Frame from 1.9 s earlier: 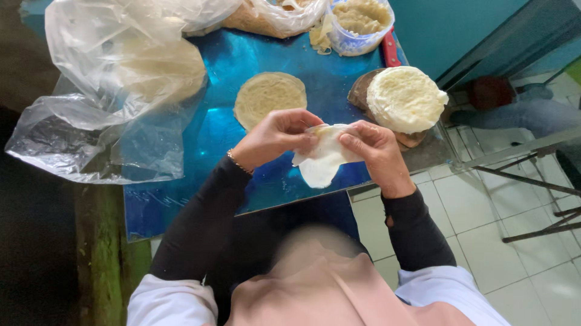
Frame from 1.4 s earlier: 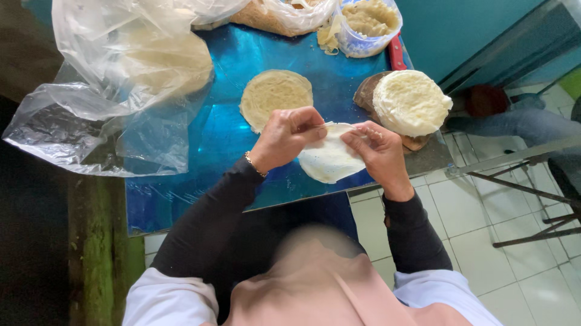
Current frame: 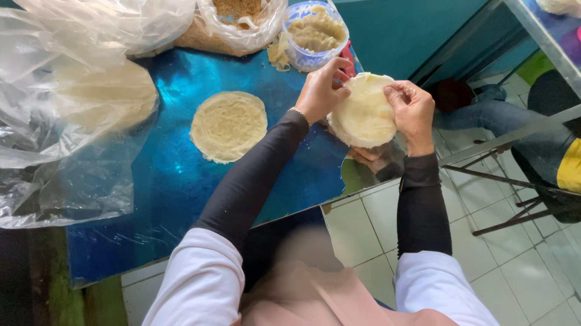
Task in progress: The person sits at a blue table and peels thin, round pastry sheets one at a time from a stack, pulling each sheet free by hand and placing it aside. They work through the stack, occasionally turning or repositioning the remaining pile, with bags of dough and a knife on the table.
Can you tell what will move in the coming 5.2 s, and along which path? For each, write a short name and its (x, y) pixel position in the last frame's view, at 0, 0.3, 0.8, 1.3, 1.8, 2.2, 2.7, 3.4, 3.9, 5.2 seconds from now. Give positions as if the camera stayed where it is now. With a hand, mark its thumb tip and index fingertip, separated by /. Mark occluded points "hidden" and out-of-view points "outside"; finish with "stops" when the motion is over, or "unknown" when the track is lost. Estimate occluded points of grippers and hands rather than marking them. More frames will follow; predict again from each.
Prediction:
stack of round yellowish pastry sheets: (229, 127) (229, 127) (229, 127) (225, 118) (234, 116) (237, 110) (236, 117) (227, 112) (229, 110) (234, 116)
left hand: (346, 93)/(348, 68) (344, 94)/(352, 74) (305, 109)/(309, 97) (207, 131)/(200, 129) (202, 116)/(202, 112) (223, 112)/(225, 111) (219, 116)/(225, 114) (207, 111)/(214, 106) (222, 117)/(216, 106) (233, 127)/(229, 96)
right hand: (386, 88)/(387, 88) (380, 95)/(389, 80) (381, 98)/(384, 89) (231, 159)/(231, 149) (220, 149)/(223, 143) (250, 100)/(249, 102) (238, 115)/(236, 114) (236, 145)/(238, 130) (238, 122)/(241, 119) (231, 128)/(238, 111)

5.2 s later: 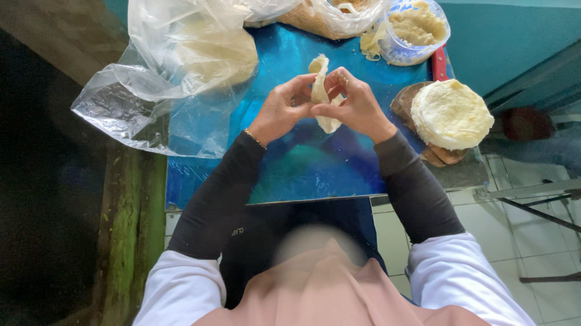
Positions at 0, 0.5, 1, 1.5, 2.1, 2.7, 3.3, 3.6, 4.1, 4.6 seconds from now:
stack of round yellowish pastry sheets: (322, 94) (323, 100) (321, 106) (319, 113) (323, 111) (324, 110) (321, 107) (319, 104) (318, 117) (316, 116)
left hand: (317, 105)/(321, 76) (317, 105)/(322, 78) (313, 108)/(320, 84) (312, 92)/(309, 90) (311, 92)/(311, 95) (308, 90)/(310, 91) (308, 83)/(307, 92) (309, 85)/(309, 93) (312, 94)/(317, 91) (315, 98)/(317, 91)
right hand: (317, 105)/(328, 90) (318, 100)/(320, 88) (320, 92)/(317, 91) (317, 97)/(319, 101) (325, 89)/(331, 91) (325, 85)/(329, 81) (326, 85)/(330, 80) (328, 82)/(339, 83) (325, 93)/(333, 88) (320, 95)/(333, 86)

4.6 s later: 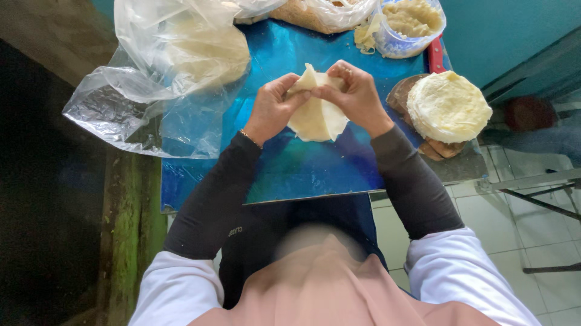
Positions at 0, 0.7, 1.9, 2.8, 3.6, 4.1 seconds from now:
torn thin white pastry sheet: (335, 118) (335, 93) (352, 84) (332, 101) (333, 99) (335, 106)
stack of round yellowish pastry sheets: (310, 112) (308, 101) (307, 92) (298, 110) (305, 109) (308, 114)
left hand: (309, 94)/(311, 87) (303, 89)/(306, 84) (294, 82)/(297, 75) (298, 86)/(303, 81) (306, 88)/(304, 82) (315, 96)/(310, 90)
right hand: (314, 90)/(327, 81) (318, 89)/(328, 73) (347, 65)/(359, 61) (335, 95)/(334, 82) (320, 95)/(331, 79) (320, 91)/(328, 86)

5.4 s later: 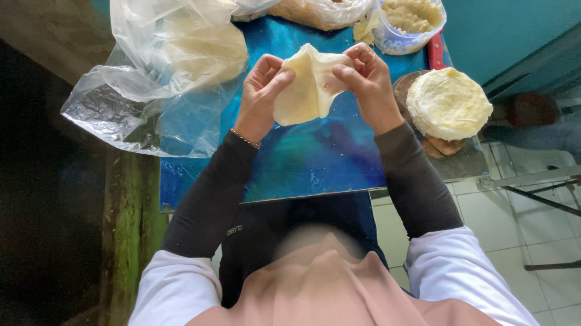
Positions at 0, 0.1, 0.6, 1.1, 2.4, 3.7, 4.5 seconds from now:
torn thin white pastry sheet: (332, 80) (332, 86) (351, 75) (386, 166) (401, 210) (450, 106) (450, 108)
stack of round yellowish pastry sheets: (298, 91) (299, 91) (307, 102) (306, 114) stops
left hand: (290, 72)/(286, 72) (294, 74)/(290, 73) (288, 76)/(290, 75) (363, 154)/(379, 144) (377, 219)/(394, 200) (422, 82)/(443, 60) (427, 94)/(436, 81)
right hand: (337, 69)/(341, 63) (338, 71)/(339, 61) (372, 45)/(373, 44) (408, 138)/(406, 132) (431, 205)/(432, 188) (479, 100)/(480, 83) (473, 99)/(472, 89)

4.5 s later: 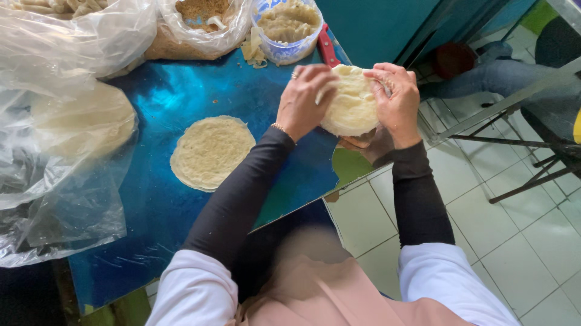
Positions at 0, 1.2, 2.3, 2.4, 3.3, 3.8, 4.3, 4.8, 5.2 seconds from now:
stack of round yellowish pastry sheets: (211, 151) (214, 147) (220, 155) (221, 154) (218, 153) (206, 145) (192, 137) (210, 145) (201, 122)
left hand: (330, 89)/(333, 75) (193, 126)/(191, 127) (199, 144)/(193, 118) (202, 140)/(194, 119) (205, 136)/(203, 129) (204, 136)/(199, 137) (193, 126)/(194, 123) (211, 131)/(209, 129) (190, 129)/(193, 119)
right hand: (374, 81)/(369, 73) (211, 129)/(215, 122) (214, 140)/(213, 139) (213, 142)/(212, 140) (212, 143)/(213, 135) (210, 131)/(212, 128) (214, 139)/(214, 130) (213, 120)/(223, 118) (230, 99)/(230, 94)

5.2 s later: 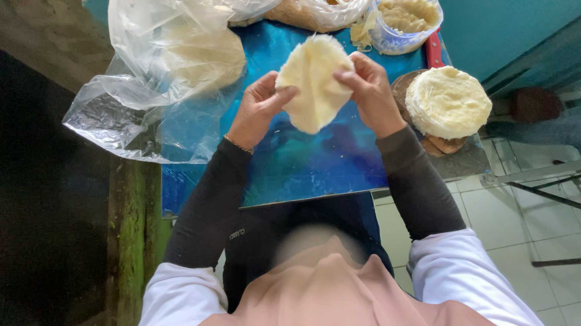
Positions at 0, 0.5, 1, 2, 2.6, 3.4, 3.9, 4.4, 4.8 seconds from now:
stack of round yellowish pastry sheets: (314, 83) (315, 116) (303, 90) (303, 127) stops
pale yellow pastry layers: hidden (339, 116) (355, 70) (319, 108) (315, 108) (317, 111) (311, 112) (305, 109) (304, 110)
left hand: (292, 90)/(297, 82) (303, 93)/(306, 91) (280, 80)/(284, 79) (298, 91)/(299, 93) (302, 97)/(305, 95) (301, 104)/(303, 97) (302, 103)/(303, 98) (296, 113)/(289, 109) (292, 119)/(287, 109)
right hand: (338, 72)/(337, 68) (316, 88)/(317, 85) (377, 43)/(374, 37) (315, 91)/(309, 92) (312, 97)/(308, 98) (314, 101)/(311, 98) (309, 113)/(309, 109) (309, 116)/(309, 110) (306, 122)/(304, 116)

